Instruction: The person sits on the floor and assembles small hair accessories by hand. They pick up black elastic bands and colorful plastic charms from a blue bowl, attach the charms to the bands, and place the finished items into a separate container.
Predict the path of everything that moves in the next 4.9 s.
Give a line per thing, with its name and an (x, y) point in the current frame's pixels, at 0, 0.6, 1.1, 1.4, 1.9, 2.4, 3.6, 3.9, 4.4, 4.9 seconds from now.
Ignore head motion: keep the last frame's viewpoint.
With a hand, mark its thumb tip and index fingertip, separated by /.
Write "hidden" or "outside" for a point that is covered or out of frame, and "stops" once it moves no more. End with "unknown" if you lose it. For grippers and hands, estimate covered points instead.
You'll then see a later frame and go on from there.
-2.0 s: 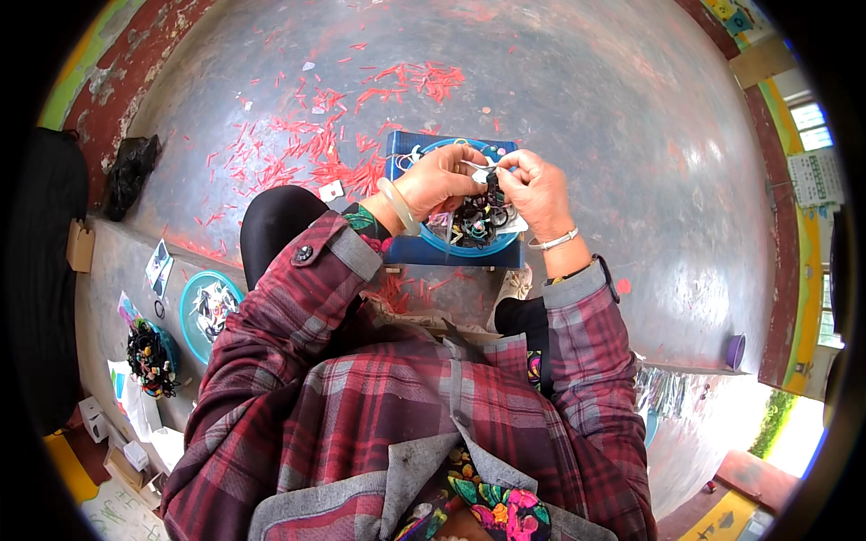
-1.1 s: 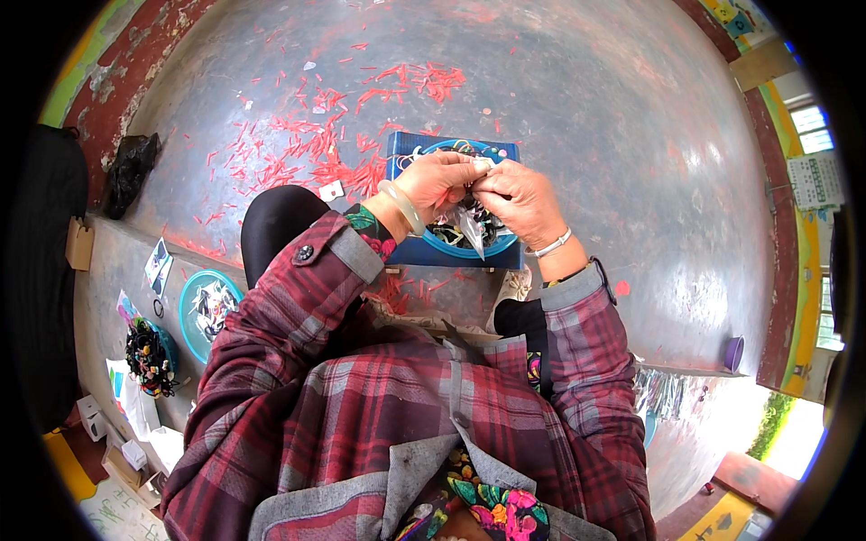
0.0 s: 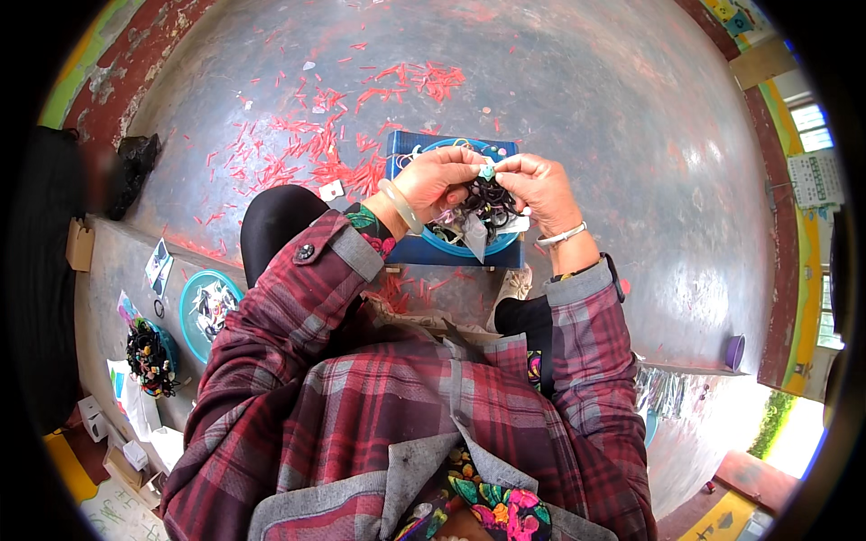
small clear plastic bag: (474, 235) (466, 236) (463, 229) (470, 228) (449, 233) (460, 232) (462, 241) (460, 240) (459, 232) (469, 227)
left hand: (478, 168)/(484, 165) (479, 184)/(484, 175) (484, 187)/(482, 165) (476, 170)/(475, 155) (483, 184)/(488, 177) (480, 182)/(488, 174) (483, 178)/(488, 173) (480, 173)/(482, 179) (480, 170)/(483, 170) (478, 160)/(483, 166)
right hand: (498, 175)/(494, 172) (495, 189)/(491, 176) (490, 194)/(490, 182) (502, 194)/(500, 188) (504, 194)/(501, 187) (504, 188)/(496, 170) (515, 171)/(513, 167) (515, 172)/(514, 166) (522, 166)/(520, 161) (519, 165)/(519, 159)

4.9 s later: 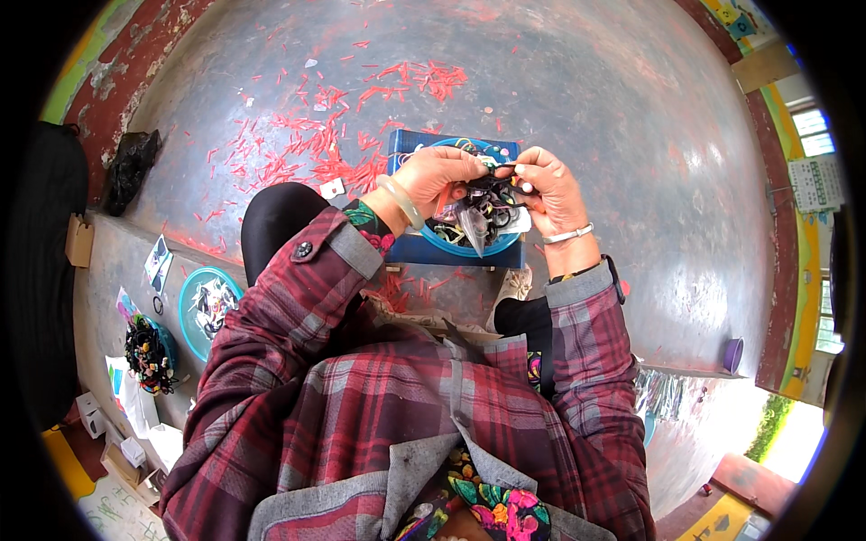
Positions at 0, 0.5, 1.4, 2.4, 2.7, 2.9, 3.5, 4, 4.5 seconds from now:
small clear plastic bag: (471, 227) (479, 221) (464, 220) (455, 216) (457, 215) (456, 218) (463, 229) (469, 230) (465, 236)
left hand: (481, 160)/(486, 166) (479, 155)/(478, 159) (494, 171)/(500, 173) (487, 165)/(484, 165) (487, 174)/(489, 168) (489, 181)/(493, 171) (487, 166)/(485, 171) (476, 157)/(480, 155) (491, 165)/(492, 161)
right hand: (522, 166)/(522, 159) (507, 168)/(502, 164) (518, 163)/(513, 163) (506, 173)/(504, 165) (507, 174)/(504, 161) (507, 176)/(502, 166) (505, 185)/(506, 180) (526, 174)/(523, 166) (506, 180)/(502, 175)

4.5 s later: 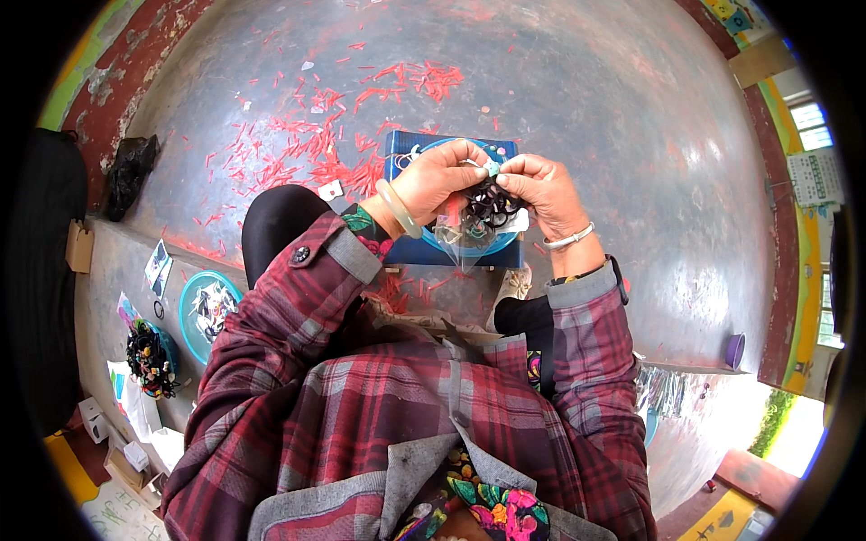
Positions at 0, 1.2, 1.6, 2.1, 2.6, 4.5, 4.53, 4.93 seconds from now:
tangled bunch of black hair ties with charms: (492, 199) (489, 198) (489, 200) (491, 198) (464, 179) (491, 188) (489, 189) (484, 178)
small clear plastic bag: (463, 237) (456, 224) (452, 232) (456, 214) (424, 198) hidden hidden hidden
left hand: (487, 164)/(488, 161) (488, 175)/(486, 165) (483, 186)/(483, 171) (470, 160)/(473, 154) (441, 140)/(444, 138) (387, 202)/(393, 190) (387, 203)/(392, 191) (397, 166)/(401, 157)
right hand: (502, 180)/(498, 175) (496, 173)/(492, 172) (504, 172)/(510, 175) (519, 155)/(515, 155) (480, 187)/(478, 181) (510, 171)/(510, 173) stops

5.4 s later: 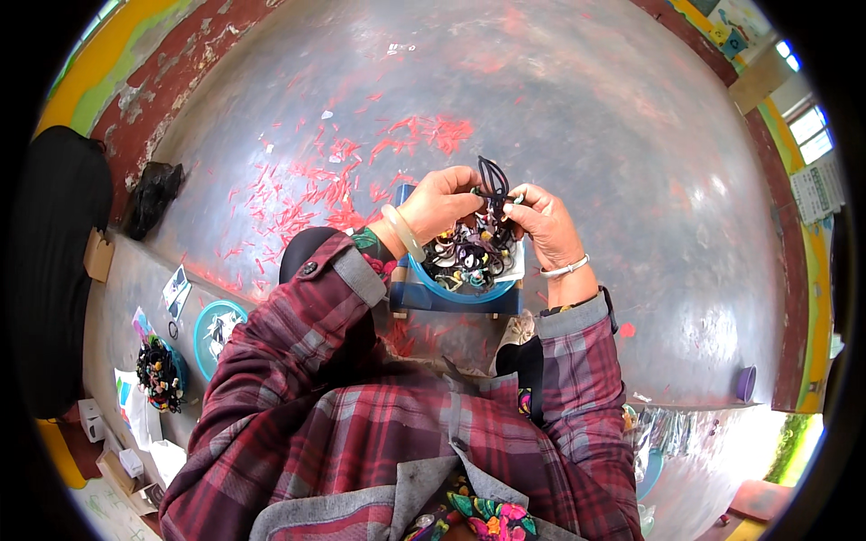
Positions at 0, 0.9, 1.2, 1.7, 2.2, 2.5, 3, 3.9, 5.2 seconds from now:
tangled bunch of black hair ties with charms: (494, 206) (500, 205) (497, 211) (504, 205) (528, 198) (531, 194) (490, 202) (485, 208) (489, 225)
left hand: (483, 201)/(491, 193) (472, 185)/(480, 185) (483, 204)/(486, 195) (481, 197)/(489, 187) (477, 200)/(477, 199) (488, 188)/(496, 184) (473, 179)/(476, 174) (487, 209)/(493, 179) (486, 228)/(488, 221)
right hand: (508, 207)/(505, 203) (511, 200)/(514, 196) (499, 202)/(507, 207) (508, 191)/(512, 201) (548, 175)/(543, 187) (552, 175)/(536, 186) (517, 202)/(515, 187) (506, 206)/(500, 185) (508, 211)/(507, 206)

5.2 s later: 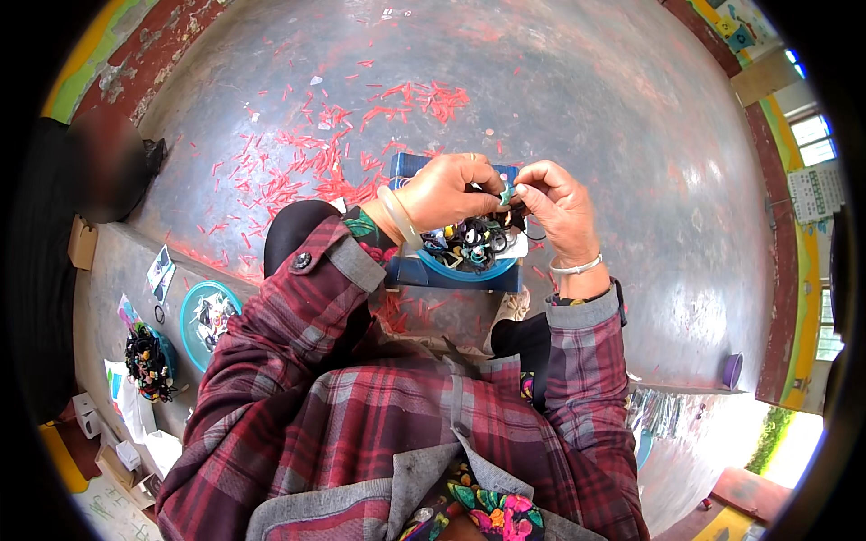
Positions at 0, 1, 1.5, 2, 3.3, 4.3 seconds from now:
tangled bunch of black hair ties with charms: (503, 206) (493, 224) (496, 203) (498, 194) (482, 193) (474, 197)
left hand: (495, 207)/(498, 199) (488, 220)/(480, 217) (486, 181)/(487, 185) (476, 159)/(484, 161) (474, 150)/(483, 153) (466, 142)/(467, 159)
right hand: (520, 189)/(519, 184) (498, 214)/(496, 206) (524, 181)/(520, 177) (536, 172)/(532, 166) (495, 201)/(495, 174) (501, 208)/(494, 201)

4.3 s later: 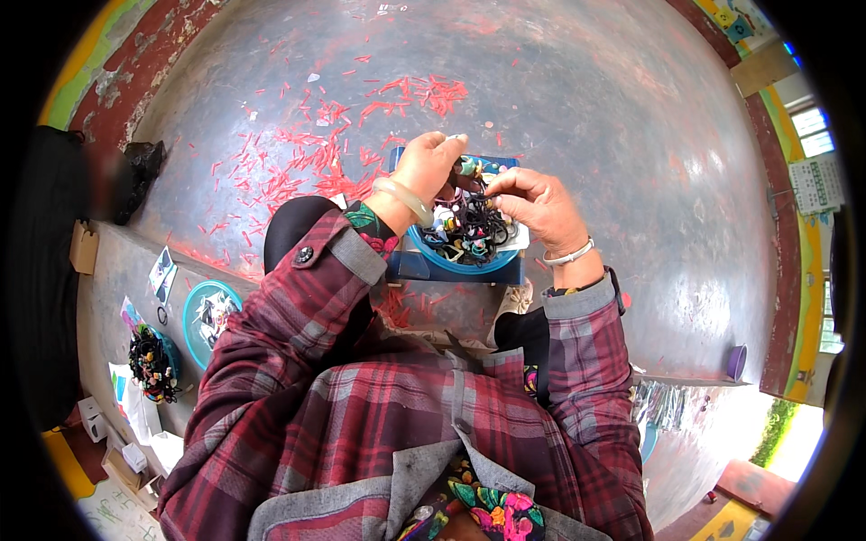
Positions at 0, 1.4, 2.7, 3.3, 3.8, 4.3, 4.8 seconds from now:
tangled bunch of black hair ties with charms: (474, 189) (483, 191) (488, 204) (499, 193) (508, 202) (539, 192) (506, 187)
left hand: (464, 134)/(466, 151) (475, 142)/(491, 169) (482, 177)/(482, 181) (473, 151)/(478, 151) (481, 160)/(475, 156) (513, 186)/(513, 168) (499, 173)/(498, 169)
right hand: (501, 199)/(494, 192) (499, 184)/(494, 175) (502, 185)/(505, 182) (535, 175)/(534, 168) (530, 170)/(529, 167) (576, 149)/(561, 150) (572, 166)/(554, 176)

